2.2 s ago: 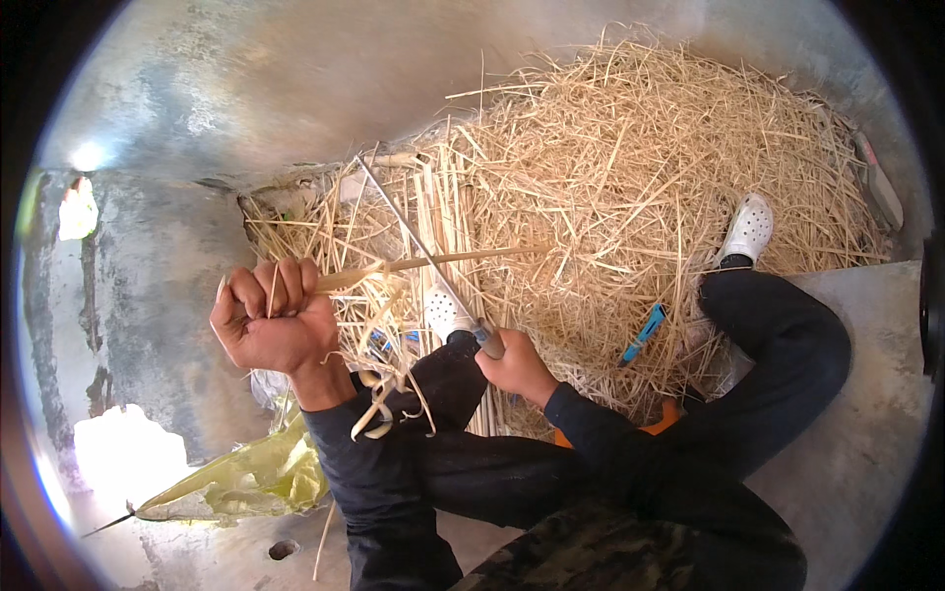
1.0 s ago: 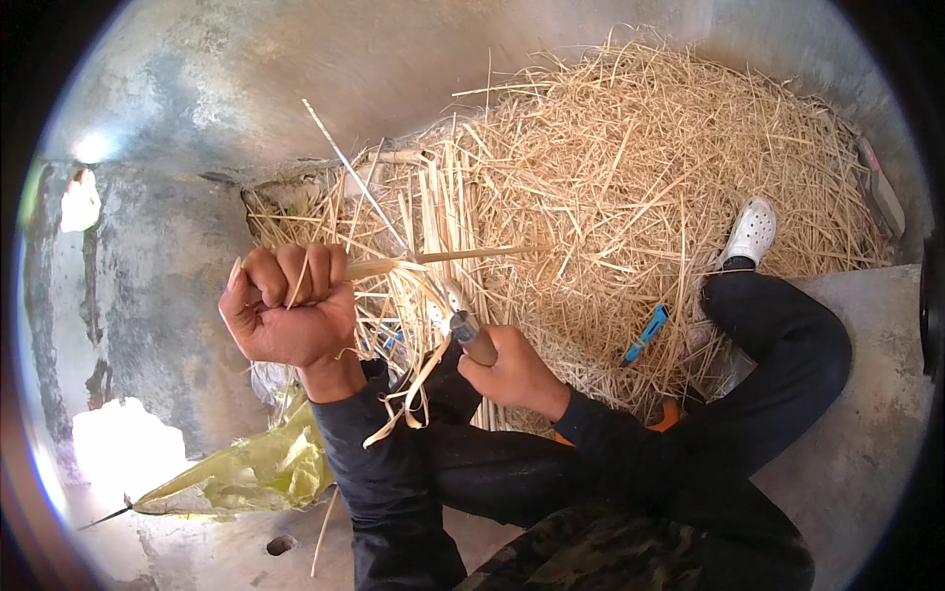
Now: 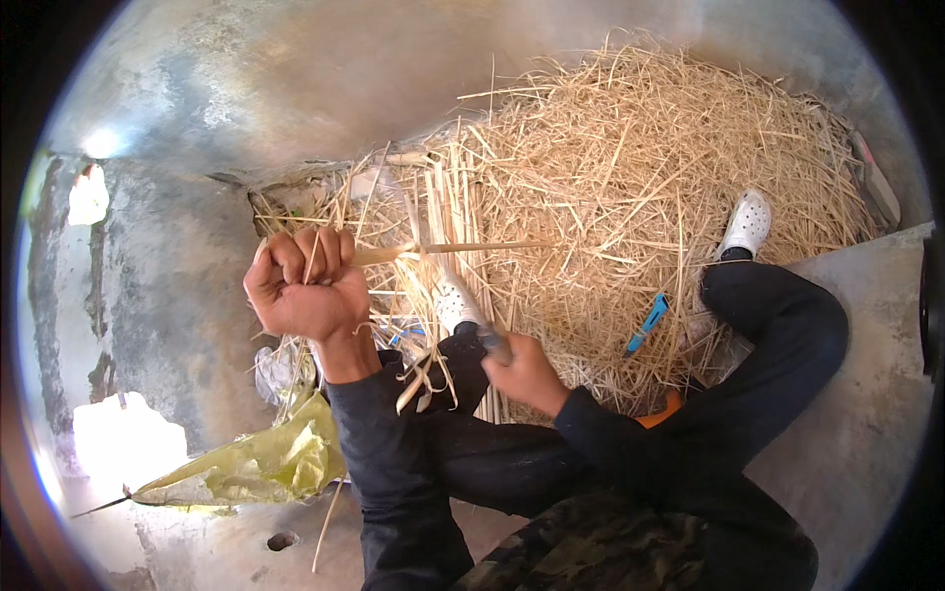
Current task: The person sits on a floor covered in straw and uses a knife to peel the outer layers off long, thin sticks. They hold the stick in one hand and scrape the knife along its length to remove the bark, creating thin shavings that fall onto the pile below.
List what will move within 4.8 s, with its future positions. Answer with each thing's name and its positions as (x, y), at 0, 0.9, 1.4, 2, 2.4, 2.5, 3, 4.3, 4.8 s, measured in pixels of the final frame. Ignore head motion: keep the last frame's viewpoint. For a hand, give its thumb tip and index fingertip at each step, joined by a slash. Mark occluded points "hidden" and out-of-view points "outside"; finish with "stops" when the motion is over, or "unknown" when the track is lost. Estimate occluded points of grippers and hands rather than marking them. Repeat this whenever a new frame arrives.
long thin bamboo strip: (419, 250) (431, 243) (419, 252) (389, 274) (409, 270) (405, 267) (415, 262) (436, 245) (423, 265)
long knife with gray handle: (443, 269) (406, 252) (440, 256) (446, 283) (478, 272) (470, 265) (496, 276) (416, 260) (518, 294)
left hand: (258, 252)/(292, 285) (257, 250)/(290, 284) (245, 265)/(277, 291) (246, 292)/(272, 313) (251, 283)/(282, 310) (248, 285)/(280, 310) (247, 279)/(282, 307) (250, 271)/(286, 302) (257, 289)/(292, 318)
right hand: (499, 355)/(504, 352) (471, 334)/(484, 334) (485, 337)/(496, 340) (482, 362)/(490, 360) (508, 344)/(514, 344) (494, 346)/(502, 347) (509, 331)/(512, 331) (476, 337)/(486, 335) (529, 346)/(537, 343)

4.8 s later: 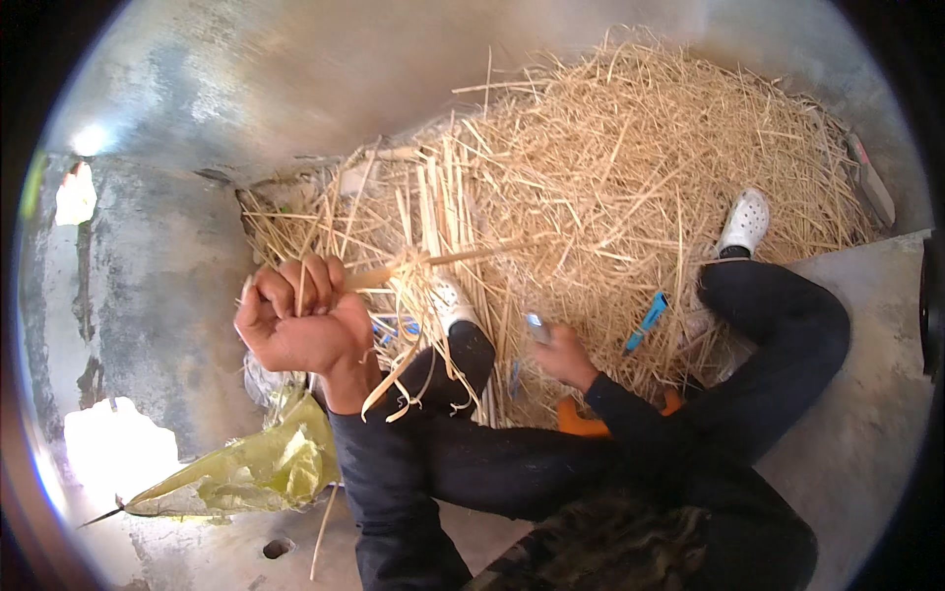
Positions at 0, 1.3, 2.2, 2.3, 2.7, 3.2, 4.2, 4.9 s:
long thin bamboo strip: (428, 263) (439, 265) (484, 242) (472, 235) (460, 223) (428, 223) (410, 236) (411, 231)
long knife with gray handle: (518, 293) (428, 283) (549, 289) (449, 252) (530, 288) (528, 268) (515, 280) (459, 259)
left hand: (248, 290)/(286, 321) (265, 286)/(306, 317) (311, 239)/(352, 282) (288, 226)/(331, 267) (266, 225)/(307, 269) (237, 226)/(267, 263) (215, 250)/(249, 248) (209, 249)/(245, 239)
right hand: (530, 346)/(537, 343) (508, 381)/(510, 367) (562, 371)/(569, 373) (519, 368)/(531, 368) (535, 354)/(540, 358) (534, 326)/(539, 331) (525, 333)/(532, 339) (499, 319)/(503, 320)

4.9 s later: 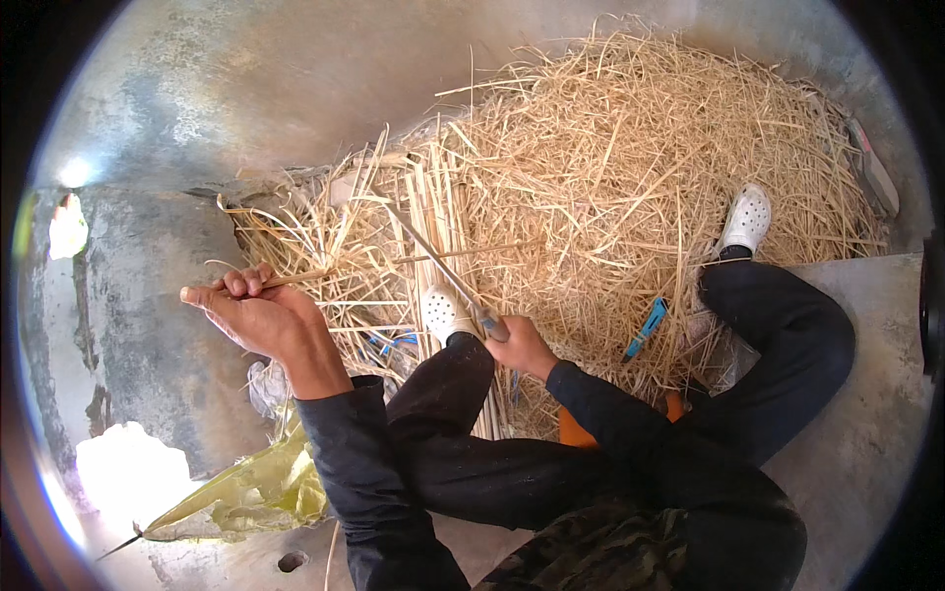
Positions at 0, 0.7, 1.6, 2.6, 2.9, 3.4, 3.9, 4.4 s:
long thin bamboo strip: (390, 262) (393, 262) (218, 336) (441, 110) (371, 323) (405, 215) (382, 264) (386, 316)
long knife with gray handle: (449, 272) (553, 285) (543, 311) (403, 77) (432, 245) (474, 223) (574, 235) (451, 310)
left hand: (187, 302)/(222, 286) (186, 302)/(225, 280) (189, 540)/(212, 537) outside/(194, 544) (202, 456)/(175, 262) (317, 131)/(336, 123) (271, 211)/(338, 212) (198, 364)/(287, 341)
right hand: (493, 333)/(498, 332) (555, 334)/(559, 335) (568, 380)/(558, 387) (542, 357)/(567, 343) (519, 351)/(542, 339) (518, 308)/(533, 302) (578, 309)/(589, 313) (498, 408)/(512, 406)

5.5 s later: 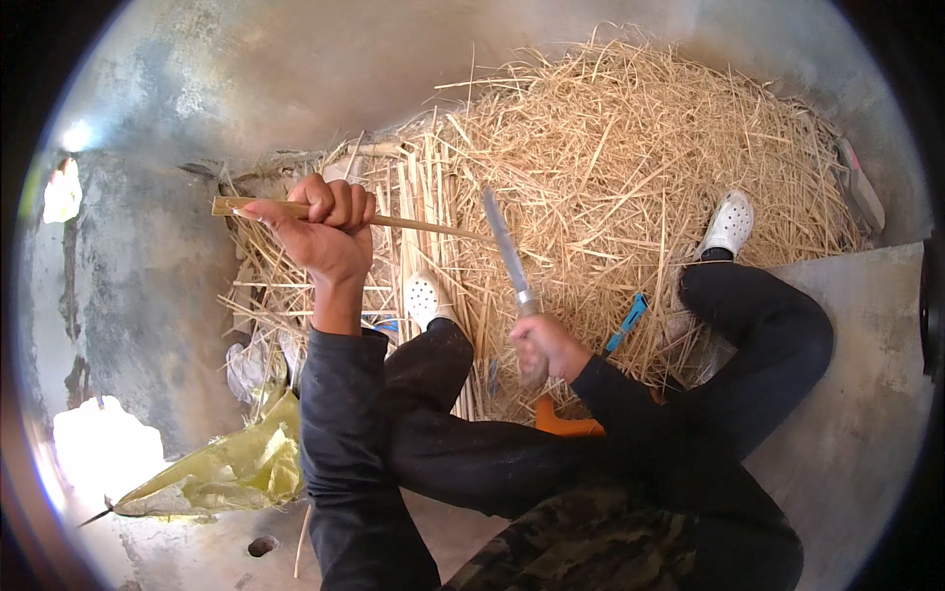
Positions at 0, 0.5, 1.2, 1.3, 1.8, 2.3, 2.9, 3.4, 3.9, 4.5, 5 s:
long thin bamboo strip: (384, 220) (366, 222) (359, 221) (354, 225) (361, 232) (355, 227) (360, 226) (366, 204) (366, 202) (359, 212) (361, 231)
long knife with gray handle: (517, 278) (536, 298) (544, 302) (547, 302) (447, 275) (425, 264) (459, 267) (528, 295) (538, 287) (544, 307) (461, 267)
left hand: (238, 215)/(315, 222) (233, 218)/(306, 228) (200, 216)/(273, 219) (199, 224)/(275, 223) (220, 233)/(285, 221) (218, 231)/(281, 221) (219, 223)/(282, 216) (250, 185)/(287, 177) (257, 179)/(288, 176) (239, 202)/(277, 194) (212, 243)/(285, 227)
right hand: (516, 330)/(524, 338) (537, 339)/(542, 345) (543, 330)/(555, 335) (543, 336)/(553, 341) (476, 340)/(484, 340) (475, 338)/(480, 333) (488, 337)/(492, 331) (519, 332)/(524, 335) (537, 327)/(539, 332) (537, 349)/(539, 355) (493, 344)/(501, 342)

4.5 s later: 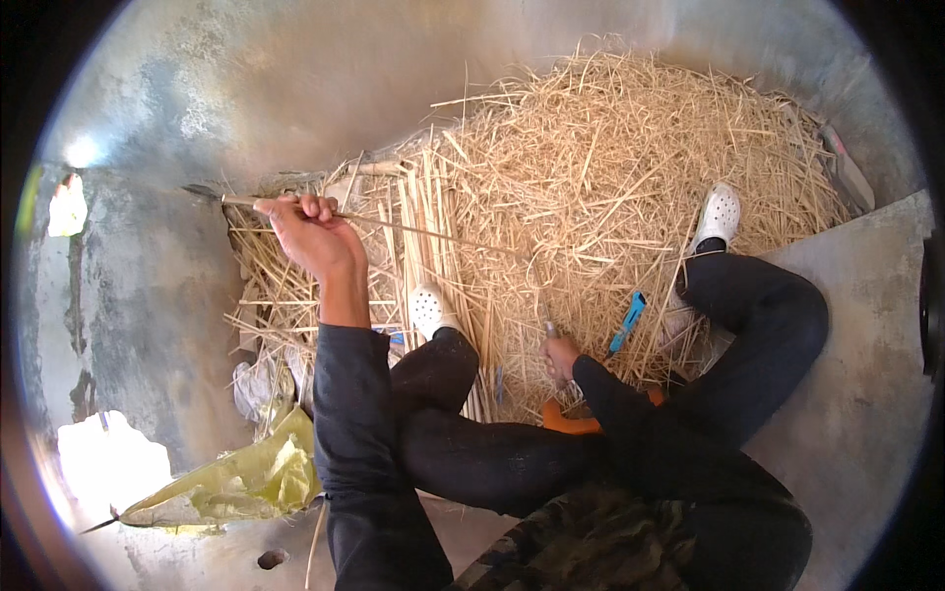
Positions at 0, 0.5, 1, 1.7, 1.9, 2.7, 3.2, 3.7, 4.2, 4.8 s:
long thin bamboo strip: (369, 220) (372, 236) (366, 237) (373, 230) (369, 233) (356, 242) (379, 231) (379, 233) (377, 229) (370, 225)
long knife with gray handle: (546, 313) (464, 277) (451, 280) (546, 311) (542, 304) (540, 307) (508, 286) (513, 293) (520, 302) (548, 304)
left hand: (256, 210)/(291, 203) (231, 246)/(300, 233) (226, 246)/(291, 237) (233, 225)/(297, 216) (232, 236)/(298, 227) (218, 252)/(280, 244) (243, 222)/(307, 229) (244, 226)/(309, 236) (239, 224)/(304, 230) (222, 224)/(292, 228)
right hand: (542, 355)/(544, 360) (498, 349)/(506, 348) (491, 353)/(496, 347) (555, 352)/(557, 359) (539, 342)/(545, 344) (535, 345)/(540, 350) (521, 343)/(528, 349) (521, 333)/(524, 337) (524, 339)/(529, 338) (554, 342)/(559, 346)

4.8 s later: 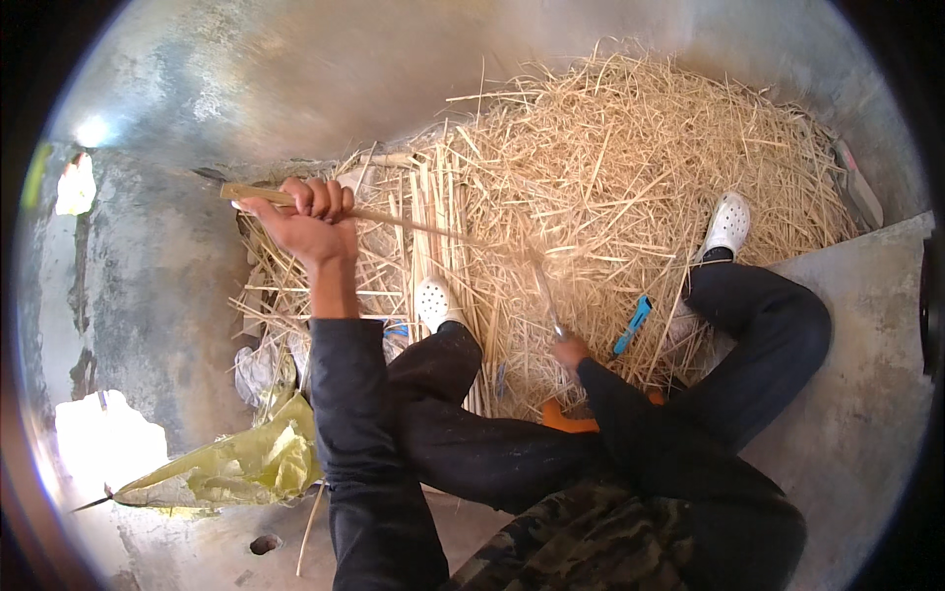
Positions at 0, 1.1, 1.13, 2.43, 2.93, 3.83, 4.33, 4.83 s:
long thin bamboo strip: (378, 217) (347, 241) (346, 243) (368, 250) (385, 238) stops
long knife with gray handle: (551, 303) (546, 315) (551, 317) (475, 291) (543, 309) (477, 283) (484, 284) (509, 291)
left hand: (232, 211)/(301, 217) (209, 232)/(262, 219) (198, 233)/(253, 219) (246, 265)/(296, 256) (262, 253)/(318, 239) (265, 236)/(323, 224) (263, 233)/(317, 223) (259, 238)/(311, 226)
right hand: (555, 341)/(560, 345) (556, 356)/(560, 359) (562, 359)/(566, 362) (482, 348)/(488, 353) (529, 339)/(532, 341) (485, 331)/(492, 333) (495, 331)/(497, 332) (524, 336)/(526, 336)

